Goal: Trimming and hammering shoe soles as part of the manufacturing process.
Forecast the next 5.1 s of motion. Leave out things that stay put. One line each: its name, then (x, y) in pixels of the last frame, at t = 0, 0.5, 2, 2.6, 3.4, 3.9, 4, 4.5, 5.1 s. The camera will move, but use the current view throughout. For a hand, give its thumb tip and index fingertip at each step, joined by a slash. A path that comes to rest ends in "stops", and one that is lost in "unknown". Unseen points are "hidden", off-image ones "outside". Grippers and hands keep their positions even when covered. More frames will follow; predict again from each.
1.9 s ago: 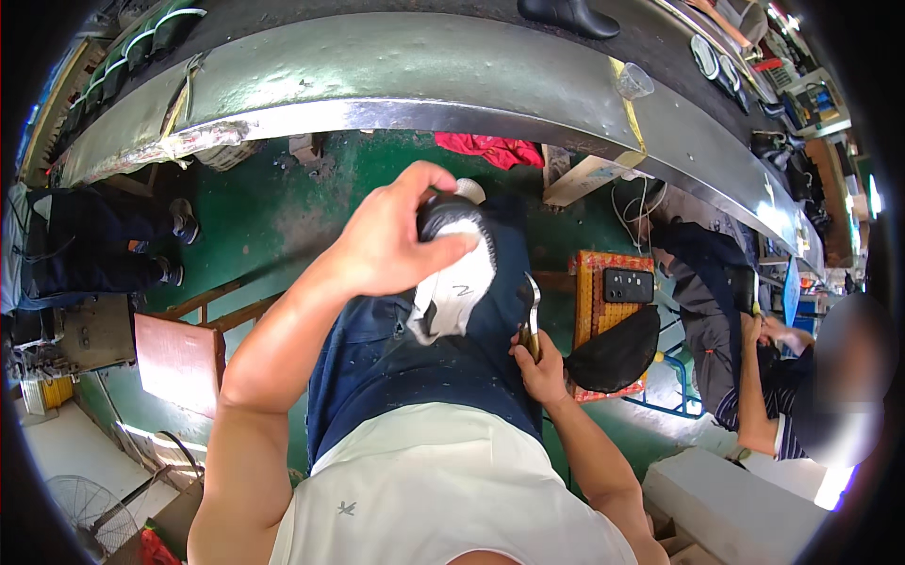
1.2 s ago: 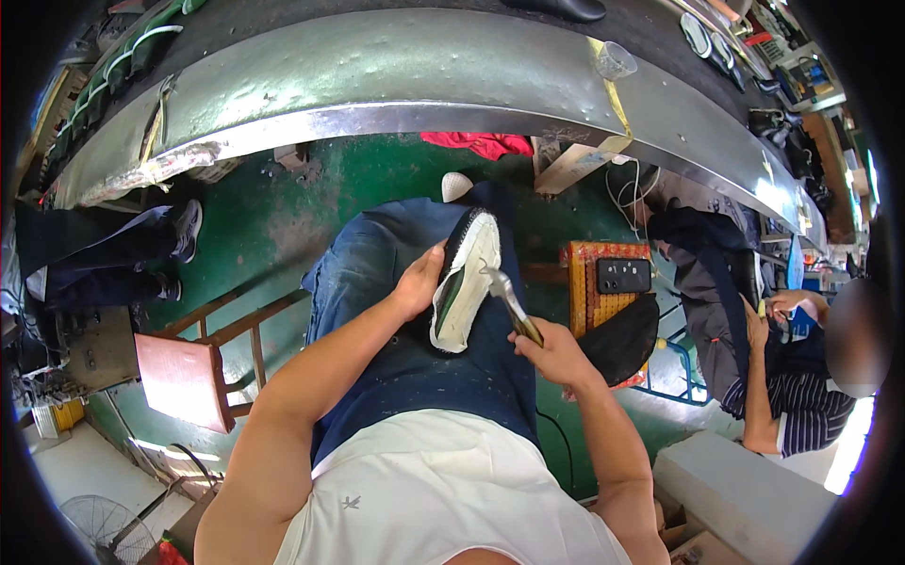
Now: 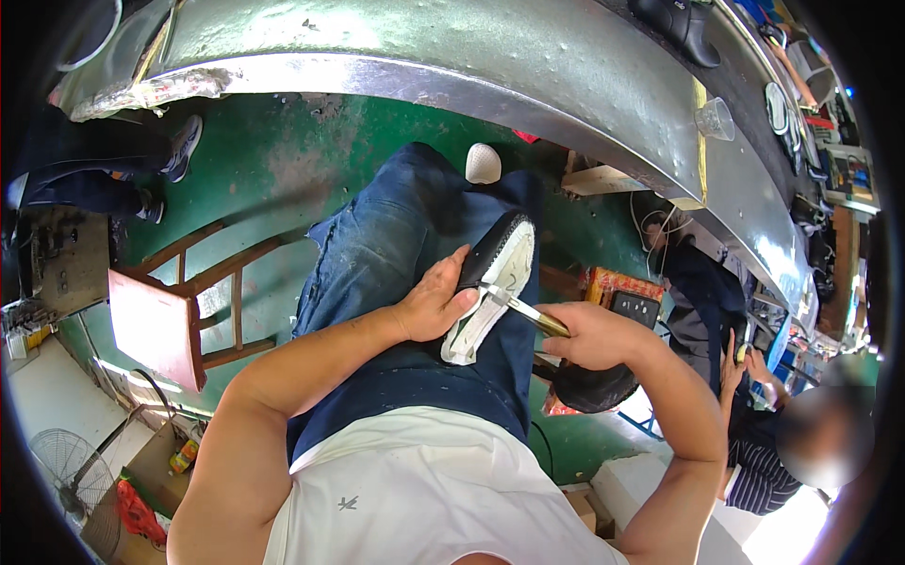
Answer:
metal lasting pliers: (526, 309) (524, 305) (551, 269) (511, 300) (502, 333) (509, 315) (503, 318) (522, 359) (531, 323)
black ankle boot on last: (489, 287) (487, 268) (496, 282) (492, 280) (488, 280) (494, 276) (498, 277) (496, 277) (520, 65)
left hand: (473, 294)/(463, 246) (477, 298)/(463, 237) (493, 285)/(510, 249) (486, 296)/(461, 232) (466, 316)/(456, 255) (480, 317)/(460, 248) (478, 321)/(459, 249) (431, 283)/(487, 242) (442, 42)/(516, 51)
right hand: (545, 342)/(541, 318) (541, 309)/(535, 292) (544, 297)/(532, 309) (515, 322)/(522, 319) (512, 359)/(520, 353) (516, 343)/(517, 347) (511, 340)/(514, 344) (539, 332)/(517, 338) (528, 332)/(517, 339)

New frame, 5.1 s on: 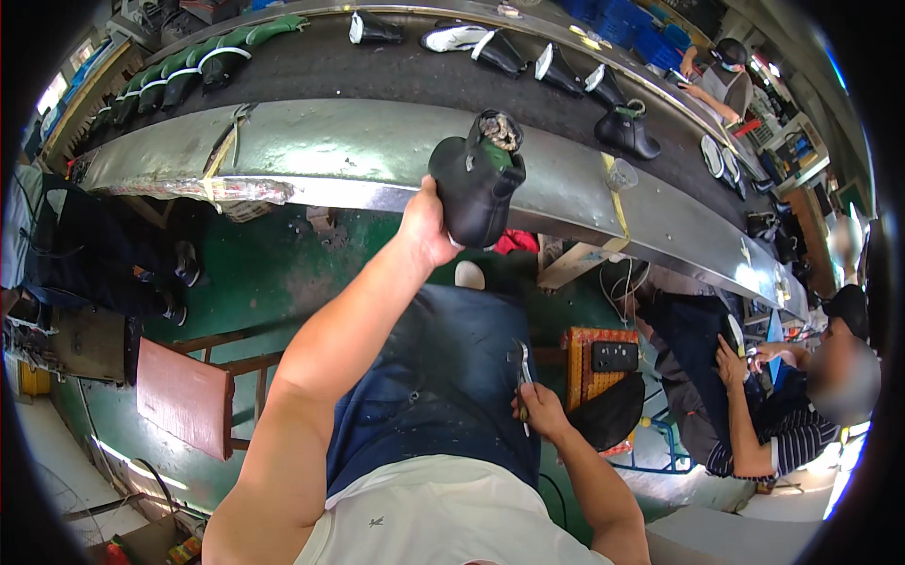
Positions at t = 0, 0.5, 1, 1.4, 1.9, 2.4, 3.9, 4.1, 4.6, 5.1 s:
metal lasting pliers: (525, 379) (557, 230) (548, 182) (557, 196) (557, 211) (542, 193) (391, 186) (393, 186) (428, 197) (442, 173)
black ankle boot on last: (475, 181) (486, 119) (563, 84) (600, 122) stops
black ankle boot on last: (375, 28) (375, 28) (375, 28) (375, 28) (379, 32) (391, 47) (367, 121) (367, 123) (375, 122) (382, 130)
left hand: (429, 174)/(472, 173) (479, 173)/(442, 125) (547, 121)/(542, 91) (427, 59)/(429, 51) (370, 31)/(357, 38) (361, 39)/(373, 43) (401, 82)/(378, 94) (400, 81)/(381, 96) (401, 78)/(385, 96) (419, 90)/(375, 82)
right hand: (524, 384)/(517, 397) (555, 252)/(573, 236) (558, 202)/(573, 186) (563, 213)/(578, 191) (563, 222)/(577, 196) (555, 212)/(570, 189) (375, 208)/(371, 222) (383, 204)/(381, 226) (424, 231)/(432, 238) (440, 199)/(454, 214)

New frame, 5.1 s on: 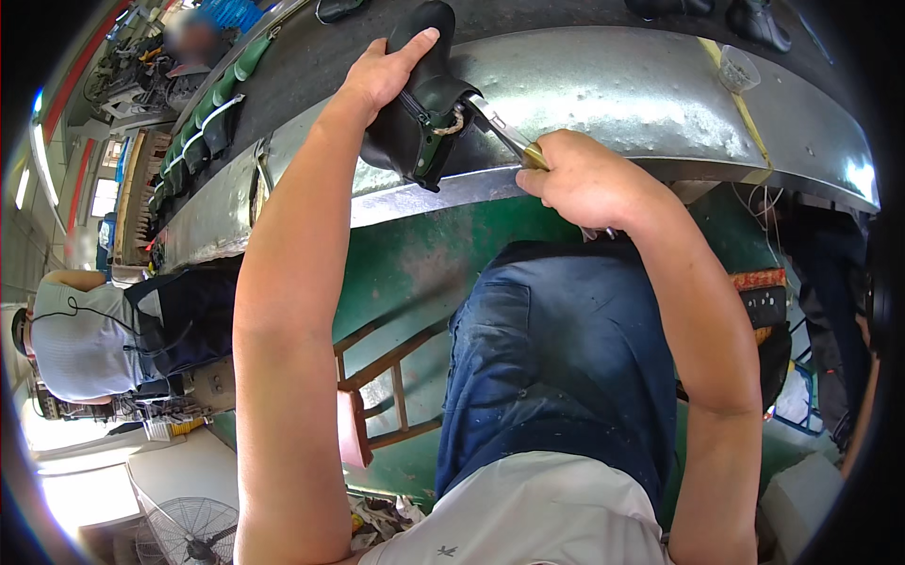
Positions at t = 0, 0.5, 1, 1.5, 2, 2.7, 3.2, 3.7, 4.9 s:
metal lasting pliers: (509, 138) (627, 287) (643, 345) (559, 323) (611, 363) (618, 311) (630, 333) (650, 307) (627, 364)
black ankle boot on last: (417, 99) (437, 105) (625, 327) (529, 361) (561, 373) (579, 344) (585, 347) (589, 344) (611, 345)
left hand: (430, 37)/(379, 50) (465, 48)/(399, 33) (575, 331)/(598, 259) (527, 329)/(501, 269) (572, 332)/(558, 280) (581, 289)/(580, 256) (587, 297)/(587, 261) (577, 333)/(563, 294) (599, 384)/(565, 328)
right hand: (520, 177)/(546, 188) (623, 344)/(624, 334) (659, 298)/(613, 317) (551, 373)/(564, 327) (611, 403)/(606, 388) (616, 344)/(625, 347) (635, 370)/(642, 363) (621, 340)/(636, 338) (668, 393)/(653, 349)

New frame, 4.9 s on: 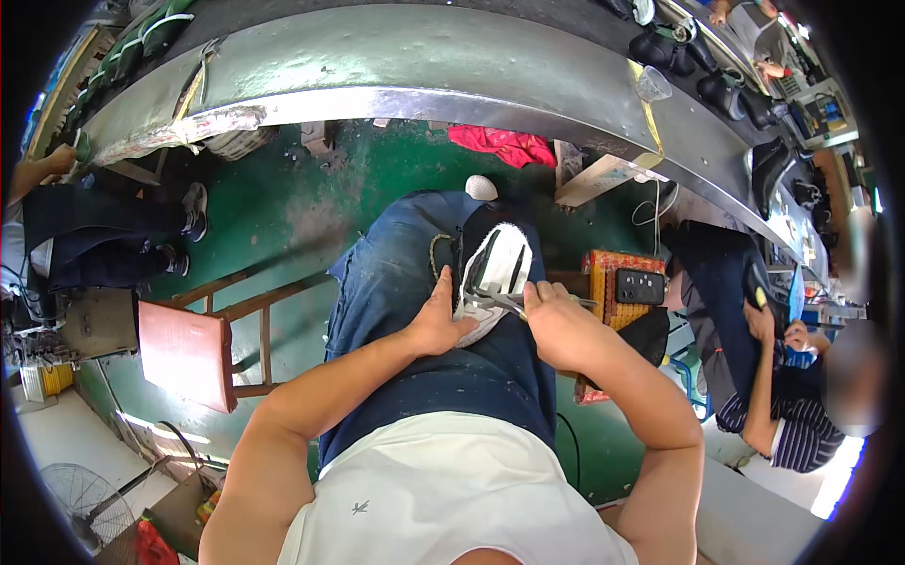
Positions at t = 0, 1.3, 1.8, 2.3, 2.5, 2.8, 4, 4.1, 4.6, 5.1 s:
metal lasting pliers: (505, 301) (506, 271) (536, 279) (509, 270) (508, 262) (499, 294) (535, 311) (531, 311) (523, 297) (512, 295)
black ankle boot on last: (491, 275) (482, 259) (488, 260) (489, 264) (486, 267) (487, 266) (498, 281) (497, 279) (498, 281) (481, 266)
left hand: (474, 324)/(442, 269) (455, 269)/(444, 249) (476, 295)/(487, 260) (475, 303)/(488, 268) (468, 304)/(462, 261) (469, 305)/(448, 253) (474, 255)/(484, 251) (472, 262)/(478, 253) (473, 278)/(470, 258) (480, 270)/(463, 235)
right hand: (548, 332)/(531, 290) (527, 288)/(526, 267) (544, 304)/(550, 299) (516, 281)/(529, 285) (513, 287)/(523, 295) (507, 301)/(518, 305) (543, 346)/(537, 330) (543, 351)/(536, 326) (544, 328)/(555, 317) (518, 320)/(521, 311)

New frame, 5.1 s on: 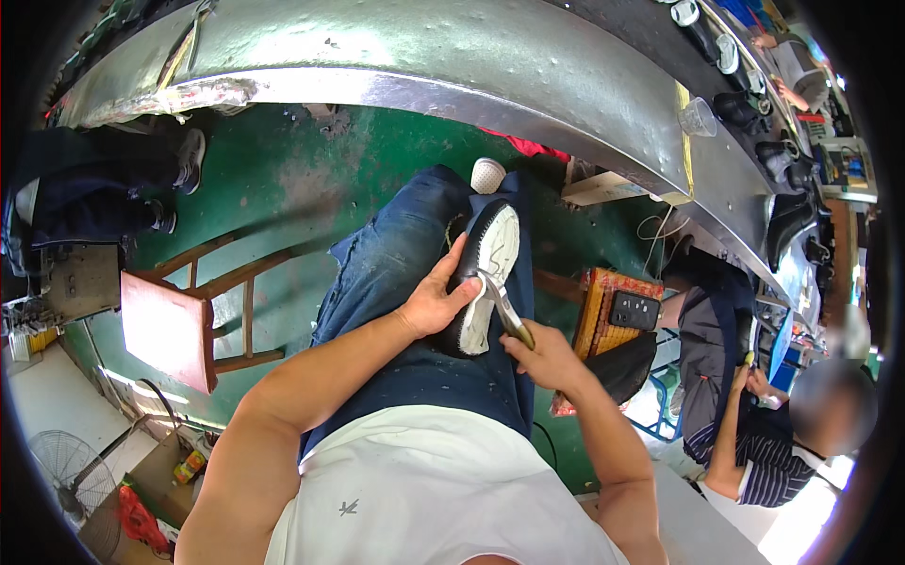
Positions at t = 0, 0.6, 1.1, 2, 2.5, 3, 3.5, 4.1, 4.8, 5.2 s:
metal lasting pliers: (506, 311) (506, 291) (519, 254) (497, 314) (525, 342) (542, 300) (628, 99) (619, 102) (613, 120) (615, 93)
black ankle boot on last: (479, 277) (486, 273) (495, 282) (492, 280) (511, 194) (489, 1) outside (646, 9) (672, 34) (672, 34)
left hand: (478, 282)/(464, 237) (475, 286)/(482, 238) (484, 288)/(502, 254) (479, 319)/(462, 249) (449, 133)/(504, 143) outside/(431, 10) (540, 2)/outside (608, 12)/outside outside outside
right hand: (509, 339)/(513, 328) (496, 318)/(493, 320) (534, 271)/(527, 290) (513, 336)/(516, 339) (541, 326)/(517, 335) (536, 319)/(531, 326) (630, 134)/(652, 119) (637, 132)/(655, 110) (637, 144)/(654, 115) (632, 124)/(651, 106)

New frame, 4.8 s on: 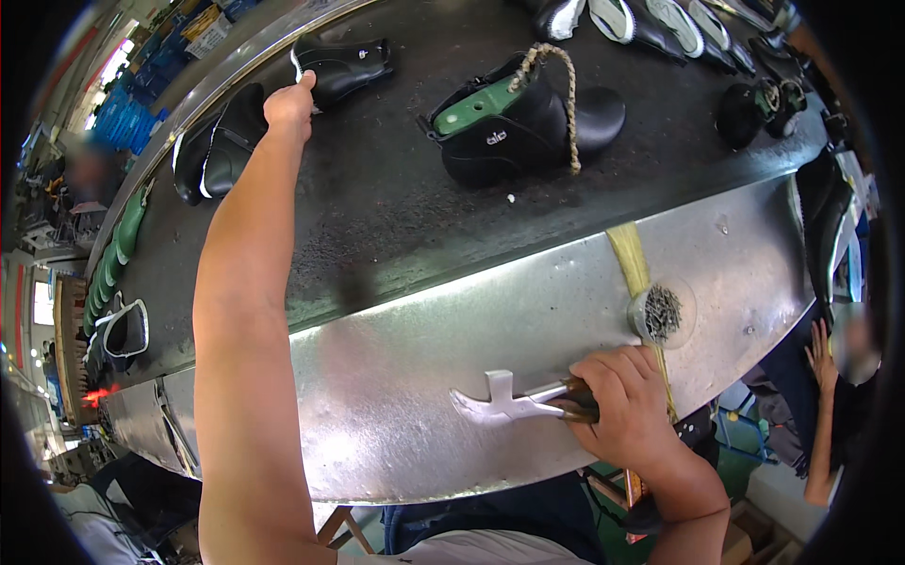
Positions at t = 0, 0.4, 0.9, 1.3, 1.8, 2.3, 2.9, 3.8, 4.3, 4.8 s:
metal lasting pliers: (526, 404) (507, 383) (528, 411) (440, 526) (391, 493) (517, 548) (407, 478) (510, 532) outside (464, 554)
black ankle boot on last: (342, 68) (284, 192) (297, 428) (284, 393) (296, 401) (313, 413) (316, 420) (293, 421) (373, 516) (409, 517)
left hand: (307, 76)/(294, 91) (220, 201)/(234, 196) (235, 446)/(206, 406) (269, 382)/(234, 330) (290, 390)/(237, 339) (308, 397)/(237, 357) (318, 405)/(244, 369) (270, 417)/(234, 369) (318, 552)/(338, 522) (368, 534)/(381, 514)
right hand: (571, 409)/(576, 369) (551, 401)/(565, 370) (552, 428)/(578, 411) (444, 556)/(455, 542) (420, 521)/(436, 500) (534, 564)/(538, 550) (454, 498)/(459, 478) (516, 564)/(521, 545) (453, 530)/(435, 518) outside

